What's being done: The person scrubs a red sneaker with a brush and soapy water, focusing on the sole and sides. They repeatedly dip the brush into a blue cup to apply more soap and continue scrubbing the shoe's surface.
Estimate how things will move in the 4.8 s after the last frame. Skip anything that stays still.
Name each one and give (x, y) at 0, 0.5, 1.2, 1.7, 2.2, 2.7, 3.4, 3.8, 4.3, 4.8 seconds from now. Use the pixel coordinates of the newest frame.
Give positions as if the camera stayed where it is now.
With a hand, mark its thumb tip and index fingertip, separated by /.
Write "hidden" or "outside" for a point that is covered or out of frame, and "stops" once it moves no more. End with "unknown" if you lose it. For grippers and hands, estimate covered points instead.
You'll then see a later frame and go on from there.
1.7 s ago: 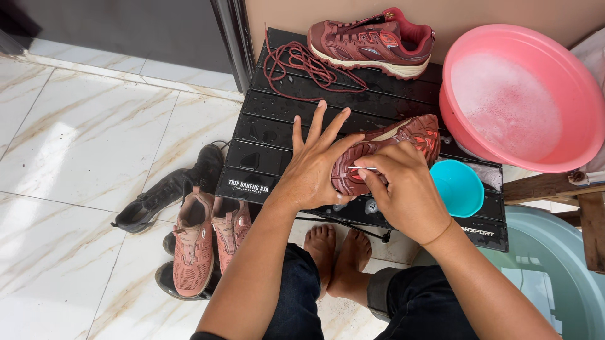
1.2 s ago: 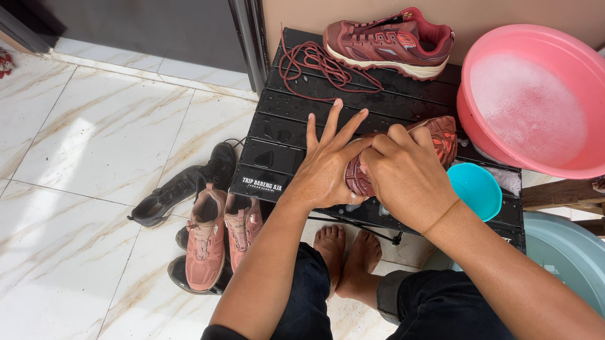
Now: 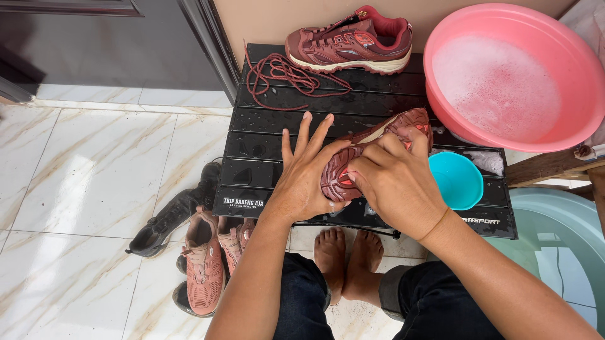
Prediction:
red sneaker with orange tread: (373, 151) (371, 152) (362, 173) (354, 173) (359, 166) (348, 172) (353, 170) (357, 171) (354, 172) (364, 169)
thin metal pick: hidden hidden (370, 139) hidden hidden hidden (366, 156) (364, 147) (358, 148) (373, 127)
right hand: (355, 170)/(357, 174) (349, 165)/(353, 168) (379, 136)/(381, 138) (363, 158)/(363, 161) (361, 168)/(371, 170) (355, 167)/(368, 167) (362, 162)/(370, 161) (366, 150)/(374, 149) (362, 148)/(375, 151) (369, 128)/(372, 130)

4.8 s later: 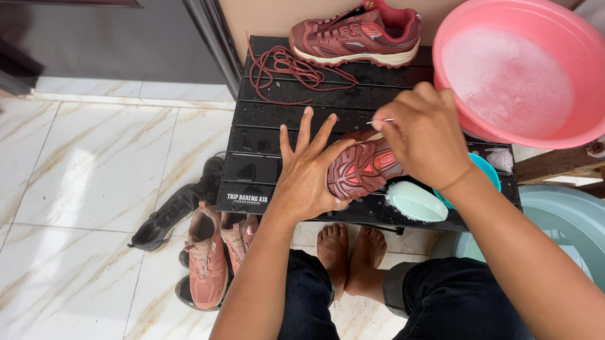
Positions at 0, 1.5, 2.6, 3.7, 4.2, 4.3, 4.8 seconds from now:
red sneaker with orange tread: (371, 164) (379, 147) (380, 151) (368, 137) (365, 132) (365, 131) (373, 134)
thin metal pick: (380, 121) (372, 172) (411, 157) (412, 165) (417, 158) (420, 155) (514, 170)
left hand: (347, 208)/(354, 144) (352, 204)/(355, 141) (346, 202)/(353, 139) (350, 186)/(338, 129) (346, 176)/(329, 124) (346, 177)/(329, 123) (349, 179)/(338, 127)
right hand: (376, 122)/(379, 124) (371, 174)/(373, 177) (405, 160)/(405, 163) (406, 173)/(405, 169) (417, 159)/(420, 166) (419, 157)/(420, 160) (522, 174)/(507, 168)

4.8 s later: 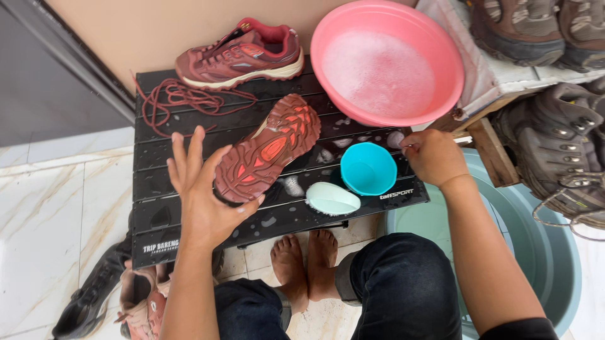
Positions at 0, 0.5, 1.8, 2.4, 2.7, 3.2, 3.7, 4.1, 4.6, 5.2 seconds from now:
mint green scrub brush: (333, 198) (333, 198) (363, 160) (375, 80) (281, 167) (282, 180) (279, 176) (287, 177) (298, 167) (289, 183)
left hand: (260, 197)/(232, 152) (263, 200)/(234, 157) (265, 201)/(234, 151) (265, 200)/(237, 153) (264, 204)/(237, 154) (263, 200)/(235, 154) (275, 195)/(241, 156) (281, 195)/(245, 159) stops
right hand: (412, 149)/(400, 147) (407, 149)/(402, 141) (359, 182)/(363, 143) (368, 99)/(375, 52) (292, 189)/(265, 157) (287, 200)/(263, 174) (284, 196)/(263, 173) (292, 197)/(269, 176) (304, 185)/(286, 161) (296, 201)/(273, 178)

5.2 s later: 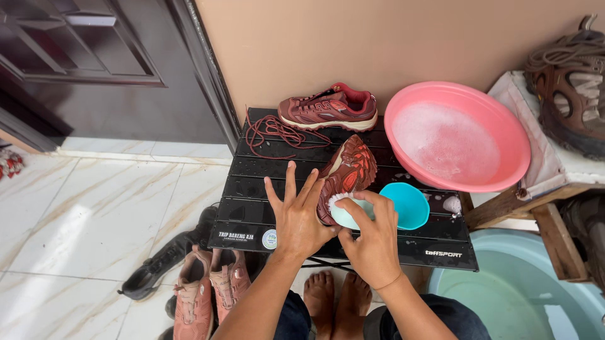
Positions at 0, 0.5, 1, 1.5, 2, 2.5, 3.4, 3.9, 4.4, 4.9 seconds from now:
mint green scrub brush: (349, 212) (355, 202) (358, 199) (359, 202) (353, 200) (348, 206) (360, 198) (353, 205) (352, 209) (353, 210)
right hand: (351, 229)/(338, 203) (355, 217)/(346, 191) (361, 214)/(353, 184) (354, 195)/(359, 180) (340, 205)/(349, 187) (335, 212)/(342, 195) (348, 201)/(357, 187) (341, 209)/(347, 193) (340, 213)/(346, 199) (342, 212)/(347, 199)

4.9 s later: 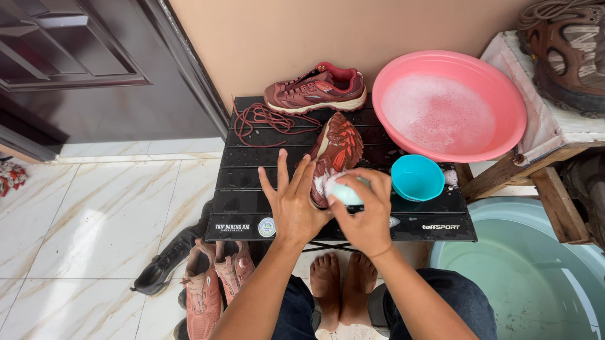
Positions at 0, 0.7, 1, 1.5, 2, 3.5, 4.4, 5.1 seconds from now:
red sneaker with orange tread: (335, 156) (325, 165) (336, 161) (339, 164) (335, 167) (342, 173) stops
mint green scrub brush: (344, 193) (370, 175) (351, 180) (354, 183) (341, 189) (362, 193) (356, 218) (356, 218)
thin metal pick: hidden hidden hidden hidden hidden hidden (455, 180) (406, 176)
left hand: (332, 197)/(313, 164) (321, 211)/(302, 163) (331, 213)/(320, 167) (331, 214)/(321, 169) (324, 219)/(317, 169) (306, 225)/(321, 177) (304, 213)/(301, 167) (319, 203)/(309, 172)
right hand: (333, 196)/(337, 182) (362, 175)/(372, 158) (338, 184)/(347, 165) (341, 190)/(347, 173) (327, 202)/(331, 179) (338, 210)/(356, 180) (438, 178)/(442, 165) (410, 180)/(413, 175)

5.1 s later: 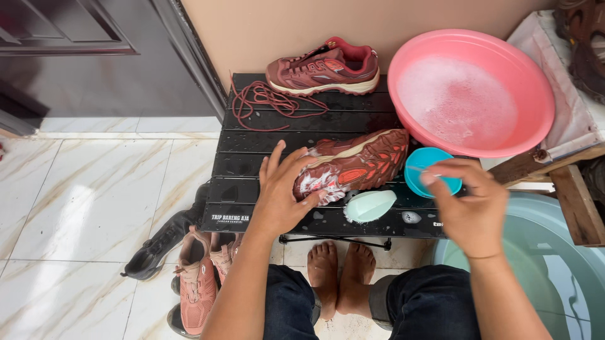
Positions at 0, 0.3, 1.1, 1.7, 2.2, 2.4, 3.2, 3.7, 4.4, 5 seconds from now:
red sneaker with orange tread: (352, 166) (347, 161) (348, 160) (348, 158) (346, 157) (345, 157) (340, 161) (336, 163) (332, 169) (331, 172)
thin metal pick: (423, 171) (342, 175) (334, 171) (332, 169) (334, 171) (330, 170) (346, 167) (338, 173) (340, 172) (341, 166)
left hand: (325, 195)/(315, 161) (325, 193)/(318, 161) (325, 194)/(323, 163) (326, 196)/(323, 164) (326, 195)/(323, 163) (326, 196)/(324, 164) (326, 194)/(321, 162) (330, 193)/(325, 162) stops
right hand: (426, 175)/(431, 170) (344, 177)/(344, 173) (342, 173)/(341, 176) (338, 171)/(335, 173) (341, 173)/(339, 174) (338, 172)/(335, 174) (346, 167)/(345, 167) (334, 169)/(345, 175) (337, 169)/(345, 171) (341, 159)/(350, 166)

